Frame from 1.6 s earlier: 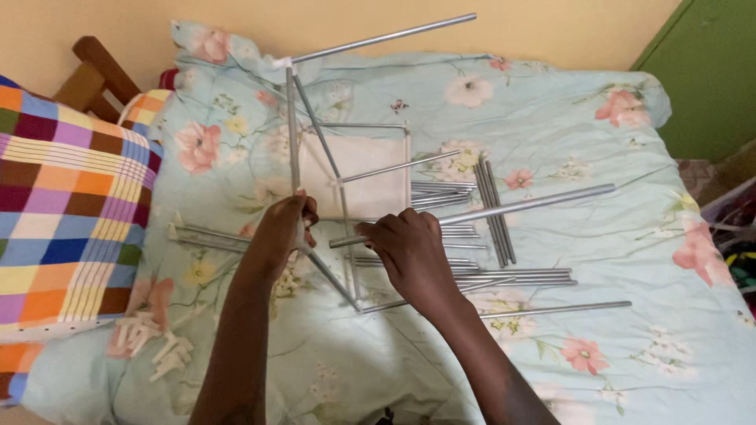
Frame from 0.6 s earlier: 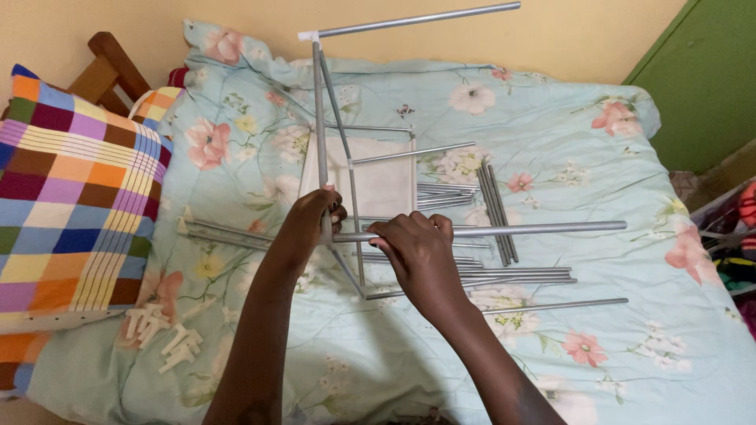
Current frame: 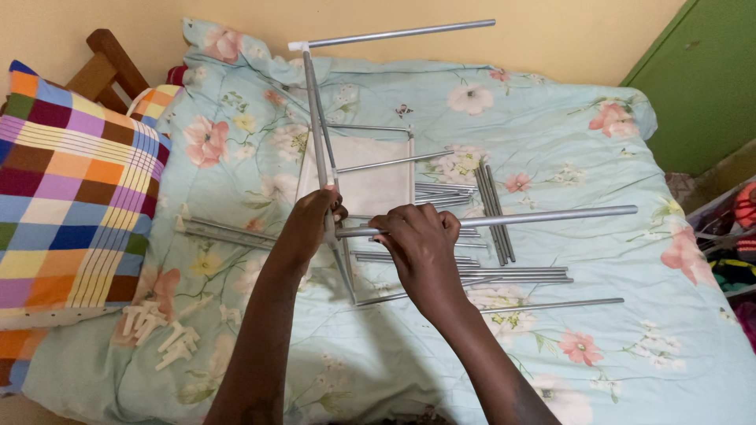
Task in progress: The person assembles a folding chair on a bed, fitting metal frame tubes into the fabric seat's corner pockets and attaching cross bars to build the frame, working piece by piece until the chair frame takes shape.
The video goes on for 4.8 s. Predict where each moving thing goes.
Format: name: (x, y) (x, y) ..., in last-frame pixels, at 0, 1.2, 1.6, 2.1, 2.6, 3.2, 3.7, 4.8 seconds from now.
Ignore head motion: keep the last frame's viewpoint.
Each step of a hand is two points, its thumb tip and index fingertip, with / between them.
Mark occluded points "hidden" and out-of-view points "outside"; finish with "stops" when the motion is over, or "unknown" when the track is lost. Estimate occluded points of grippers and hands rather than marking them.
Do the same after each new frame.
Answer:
square metal tube frame with white connectors: (328, 183) (330, 182) (328, 183) (335, 181) (345, 183) (340, 174) (336, 169) (325, 156)
silver metal tube: (487, 221) (475, 215) (471, 215) (474, 220) (479, 206) (489, 218) (474, 221) (459, 233)
right hand: (377, 237)/(373, 224) (378, 236)/(364, 222) (385, 237)/(363, 218) (382, 237)/(364, 225) (366, 230)/(371, 218) (353, 227)/(369, 230) (363, 224)/(373, 221) (391, 237)/(393, 241)

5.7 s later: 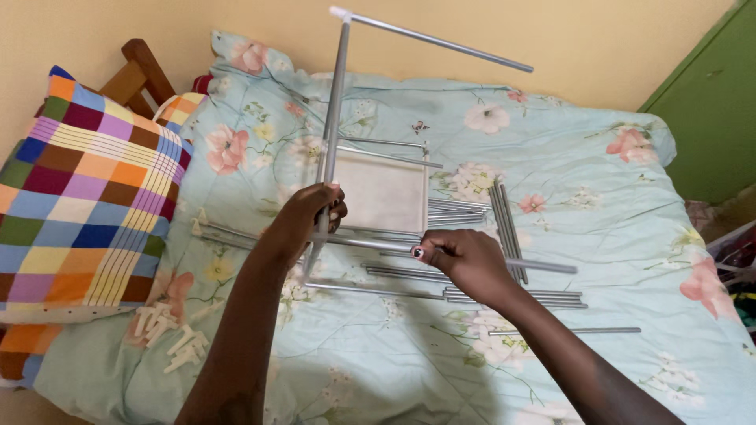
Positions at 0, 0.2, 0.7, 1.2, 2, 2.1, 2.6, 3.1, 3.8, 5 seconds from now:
square metal tube frame with white connectors: (327, 163) (334, 156) (342, 178) (337, 156) (327, 166) (333, 160) (321, 172) (335, 160) (325, 148) (307, 140)
silver metal tube: (449, 254) (443, 259) (481, 230) (458, 254) (445, 258) (436, 277) (458, 216) (481, 227) (483, 212) (471, 187)
left hand: (335, 186)/(331, 203) (343, 183)/(338, 202) (340, 182)/(343, 199) (342, 191)/(344, 213) (334, 188)/(331, 210) (337, 192)/(332, 214) (327, 185)/(333, 203) (335, 178)/(339, 203) (324, 162)/(330, 191) (313, 155)/(324, 180)
right hand: (419, 254)/(429, 263) (412, 252)/(410, 262) (385, 238)/(397, 232) (382, 250)/(384, 262) (356, 252)/(366, 256) (353, 255)/(360, 266) (382, 236)/(398, 220) (379, 241)/(411, 237) (369, 231)/(381, 220) (361, 215)/(381, 205)

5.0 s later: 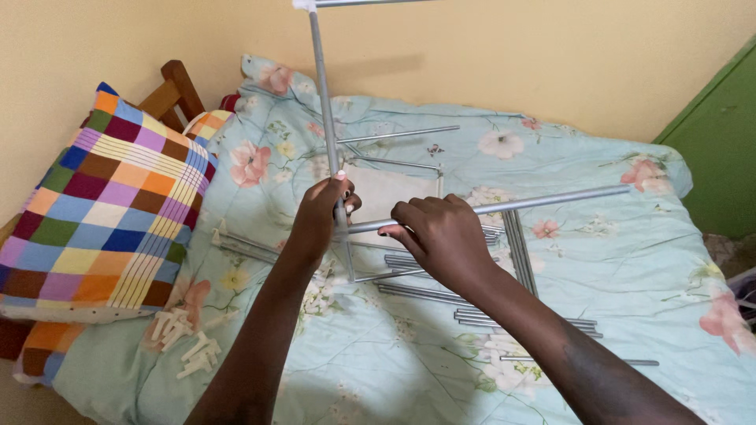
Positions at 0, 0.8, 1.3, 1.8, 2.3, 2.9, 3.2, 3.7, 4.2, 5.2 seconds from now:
square metal tube frame with white connectors: (334, 159) (311, 229) (338, 259) (359, 279) (353, 277) (267, 245) (266, 253) stops
silver metal tube: (488, 209) (440, 193) (395, 242) (436, 316) (432, 313) (322, 281) stops
left hand: (338, 173)/(347, 197) (332, 245)/(347, 262) (358, 311)/(338, 314) (277, 306)/(231, 309) (250, 281)/(245, 279) (152, 264)/(124, 255) (177, 268)/(137, 275) (304, 202)/(299, 208) (392, 216)/(388, 219) (319, 336)/(304, 323)
right hand: (382, 231)/(401, 223) (437, 215)/(451, 200) (392, 281)/(392, 270) (423, 314)/(427, 301) (430, 300)/(424, 300) (321, 280)/(320, 273) (325, 302)/(330, 260) (378, 294)/(389, 265) (456, 298)/(458, 294) (417, 230)/(412, 232)

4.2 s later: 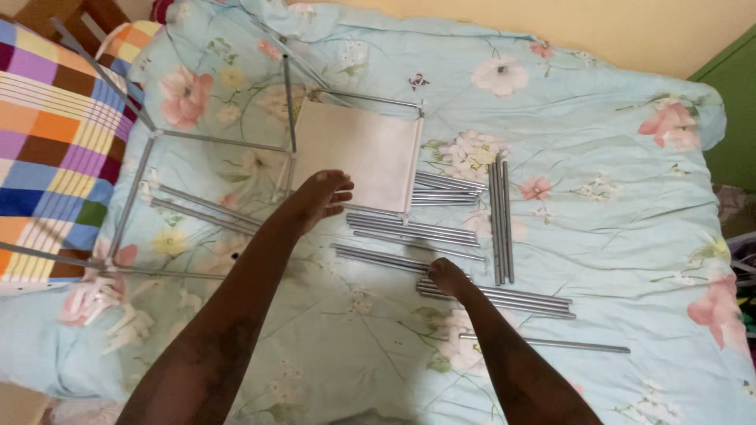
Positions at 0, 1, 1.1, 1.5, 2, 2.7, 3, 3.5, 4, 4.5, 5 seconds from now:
square metal tube frame with white connectors: (207, 207) (206, 207) (203, 209) (203, 209) (174, 184) (202, 205) stops
silver metal tube: (243, 264) (243, 264) (243, 264) (214, 271) (229, 267) (249, 262) (257, 263) stops
white fabric panel with tube edges: (357, 156) (351, 151) (352, 146) (355, 129) (352, 112) (398, 207) (382, 264) (378, 296) stops
left hand: (344, 176)/(344, 176) (271, 299)/(256, 284) (260, 305)/(244, 293) (238, 296)/(233, 297) (217, 258)/(211, 260) (272, 279)/(271, 275) (298, 302)/(297, 283) (324, 352)/(326, 329) (424, 327)/(425, 300) (459, 326)/(452, 302) (416, 314)/(406, 297)
right hand: (420, 266)/(425, 259) (385, 184)/(381, 184) (388, 179)/(383, 180) (399, 156)/(401, 162) (388, 143)/(391, 149) (476, 239)/(470, 251) (468, 304)/(457, 304) (446, 354)/(463, 355) (482, 343)/(486, 344) (510, 316)/(500, 301) (511, 311)/(506, 304)

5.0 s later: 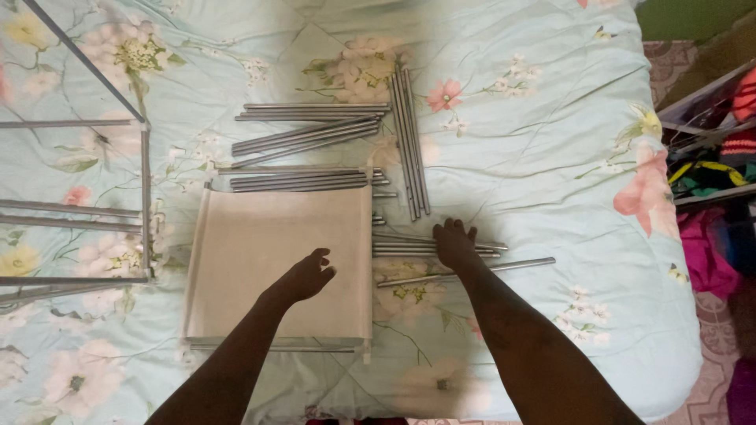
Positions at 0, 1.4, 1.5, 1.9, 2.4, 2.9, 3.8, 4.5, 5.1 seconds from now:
white fabric panel with tube edges: (281, 263) (281, 263) (281, 263) (281, 263) (271, 258) (238, 258) (277, 206) (249, 194) (248, 193)
silver metal tube: (435, 243) (401, 274) (405, 273) (465, 272) (470, 264) (497, 234) (469, 217) (386, 228) (381, 233)
left hand: (334, 270)/(326, 251) (362, 322)/(370, 307) (374, 328)/(375, 302) (356, 322)/(357, 328) (341, 302)/(334, 302) (308, 306)/(301, 299) (244, 229)/(265, 222) (191, 229)/(218, 213) (192, 234)/(221, 215)
right hand: (439, 240)/(434, 233) (362, 319)/(371, 299) (376, 306)/(383, 301) (452, 277)/(451, 275) (457, 268)/(455, 267) (492, 234)/(480, 235) (485, 211)/(475, 210) (397, 223)/(393, 218) (377, 221)/(374, 228)

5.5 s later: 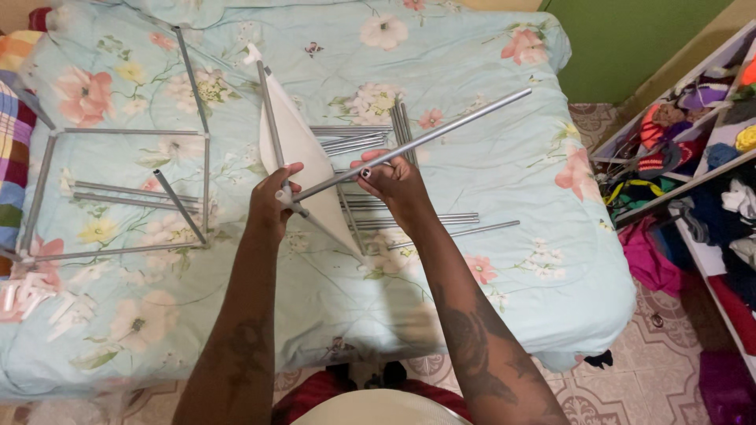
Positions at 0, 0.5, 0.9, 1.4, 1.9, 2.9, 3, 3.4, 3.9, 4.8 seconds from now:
silver metal tube: (412, 145) (413, 130) (406, 123) (404, 119) (416, 125) (383, 117) (382, 114) (402, 115) (411, 138) (427, 175)
left hand: (284, 169)/(298, 168) (296, 186)/(311, 189) (296, 188)/(306, 195) (301, 188)/(310, 192) (309, 184)/(318, 188) (291, 194)/(300, 198) (291, 192)/(300, 196) (304, 185)/(312, 189) (301, 169)/(310, 176) (310, 167)/(317, 178)
right hand: (368, 171)/(366, 158) (367, 164)/(371, 168) (345, 188)/(340, 177) (338, 186)/(343, 179) (363, 174)/(365, 169) (328, 188)/(331, 184) (328, 188)/(329, 177) (334, 177)/(347, 190) (333, 186)/(322, 161) (331, 206)/(337, 186)

